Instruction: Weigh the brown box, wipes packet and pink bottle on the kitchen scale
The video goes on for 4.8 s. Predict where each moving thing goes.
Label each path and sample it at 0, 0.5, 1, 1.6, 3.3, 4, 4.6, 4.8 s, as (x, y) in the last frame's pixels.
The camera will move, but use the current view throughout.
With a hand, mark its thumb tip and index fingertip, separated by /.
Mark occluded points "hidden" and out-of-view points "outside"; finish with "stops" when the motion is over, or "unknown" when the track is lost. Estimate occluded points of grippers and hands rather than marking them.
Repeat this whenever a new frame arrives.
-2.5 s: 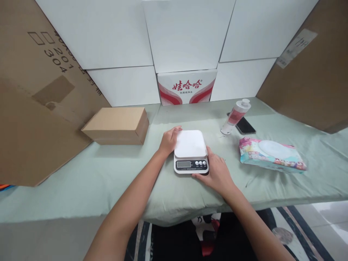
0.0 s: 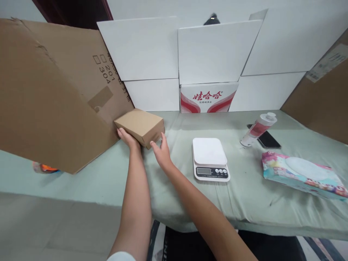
small brown cardboard box: (140, 127) (148, 123) (157, 122) (218, 133) (214, 128) (196, 114) stops
pink and white bottle: (258, 130) (258, 130) (258, 130) (258, 130) (258, 130) (258, 130) (259, 126) (231, 126)
right hand: (150, 140)/(162, 131) (152, 140)/(163, 127) (157, 136)/(172, 124) (231, 150)/(252, 129) (243, 142)/(244, 126) unknown

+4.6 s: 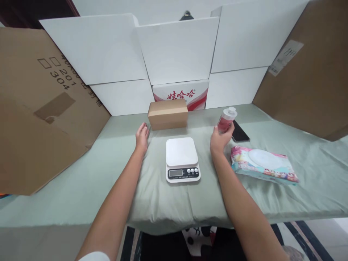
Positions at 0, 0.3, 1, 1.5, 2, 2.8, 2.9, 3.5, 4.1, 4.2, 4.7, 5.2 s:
pink and white bottle: (226, 122) (195, 126) (179, 137) (210, 119) (219, 123) stops
wet wipes packet: (263, 165) (263, 165) (263, 165) (263, 165) (263, 165) (263, 165) (264, 165) (209, 142) (180, 145) stops
left hand: (146, 127)/(144, 122) (142, 136)/(142, 130) (145, 134)/(146, 129) (144, 134)/(145, 129) (144, 134)/(145, 129) (239, 174)/(233, 143) (246, 180)/(242, 143) (197, 160)/(198, 132) (170, 158)/(166, 133) (167, 158)/(162, 132) (165, 162)/(161, 132) (168, 161)/(162, 133)
right hand: (214, 125)/(227, 120) (187, 135)/(192, 125) (188, 137)/(188, 124) (200, 128)/(206, 120) (212, 127)/(226, 120) (296, 169)/(293, 161) (295, 167)/(290, 160) (233, 142)/(231, 130) (191, 143)/(193, 132) (194, 141)/(195, 131) (194, 142)/(194, 129) (186, 155)/(192, 129)

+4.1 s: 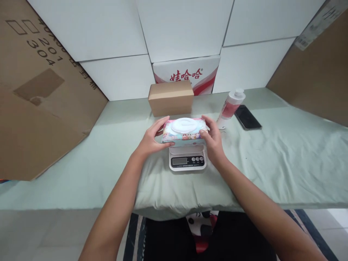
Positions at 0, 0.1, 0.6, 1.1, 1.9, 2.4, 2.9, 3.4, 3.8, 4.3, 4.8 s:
pink and white bottle: (230, 109) (230, 109) (230, 109) (230, 109) (230, 109) (230, 109) (230, 109) (230, 109) (230, 109) (230, 109) (201, 110)
wet wipes packet: (185, 131) (185, 131) (185, 132) (185, 132) (197, 133) (267, 151) stops
left hand: (175, 145)/(170, 118) (172, 145)/(166, 116) (169, 150)/(164, 117) (172, 149)/(165, 118) (186, 150)/(178, 119) (252, 166)/(248, 134) (252, 164)/(244, 137) (253, 165)/(247, 137) (254, 162)/(253, 146) (151, 121)/(142, 133) (146, 119)/(140, 129)
right hand: (199, 129)/(201, 117) (202, 127)/(204, 116) (203, 128)/(202, 114) (193, 142)/(199, 114) (217, 140)/(216, 118) (301, 150)/(288, 140) (306, 150)/(293, 143) (307, 152)/(295, 144) (286, 154)/(284, 149) (223, 110)/(236, 105) (195, 119)/(198, 108)

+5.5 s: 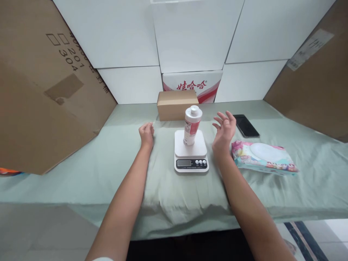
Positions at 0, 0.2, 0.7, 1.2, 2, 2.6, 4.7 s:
small brown cardboard box: (177, 105) (177, 105) (177, 105) (177, 105) (177, 105) (199, 123) (188, 105)
pink and white bottle: (191, 125) (191, 125) (203, 118) (239, 115) stops
left hand: (153, 123)/(147, 131) (153, 123)/(147, 131) (153, 122)/(147, 131) (154, 121)/(148, 131) (162, 112)/(161, 107) (168, 144)/(167, 133) (167, 113)/(169, 109)
right hand: (225, 121)/(224, 113) (218, 120)/(213, 115) (198, 126)/(201, 117) (228, 118)/(242, 115) (192, 103)/(195, 97) (218, 140)/(233, 123) (211, 104)/(209, 101)

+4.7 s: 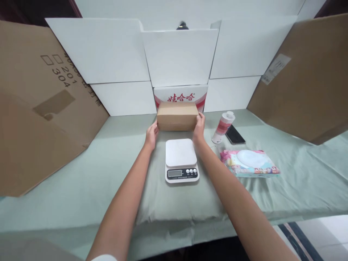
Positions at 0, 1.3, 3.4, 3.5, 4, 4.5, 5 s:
pink and white bottle: (223, 128) (212, 121) hidden (223, 124) stops
wet wipes packet: (250, 162) (250, 162) (250, 162) (250, 162) (251, 163) (248, 163) (186, 140)
left hand: (157, 124)/(160, 120) (147, 124)/(151, 125) (145, 123)/(150, 127) (146, 124)/(150, 127) (246, 183)/(228, 149) (240, 181)/(228, 146) (179, 155)/(170, 128)
right hand: (198, 115)/(197, 112) (202, 126)/(208, 124) unknown

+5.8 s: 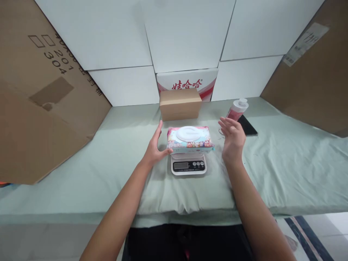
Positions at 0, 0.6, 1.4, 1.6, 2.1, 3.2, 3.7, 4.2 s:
pink and white bottle: (236, 112) (236, 112) (236, 112) (236, 112) (236, 112) (232, 116) (189, 129) (189, 128)
wet wipes packet: (189, 139) (188, 139) (190, 139) (189, 139) (262, 162) (281, 161) stops
left hand: (174, 150)/(163, 121) (175, 155)/(167, 125) (175, 153)/(167, 125) (175, 152)/(167, 126) (244, 180)/(240, 139) (137, 128)/(137, 125) (141, 127)/(141, 125) (141, 128)/(141, 125)
right hand: (227, 129)/(223, 121) (211, 131)/(206, 125) (210, 136)/(204, 124) (196, 151)/(199, 125) (268, 177)/(282, 153) (219, 122)/(226, 118) (186, 143)/(186, 132) (183, 142)/(185, 129)

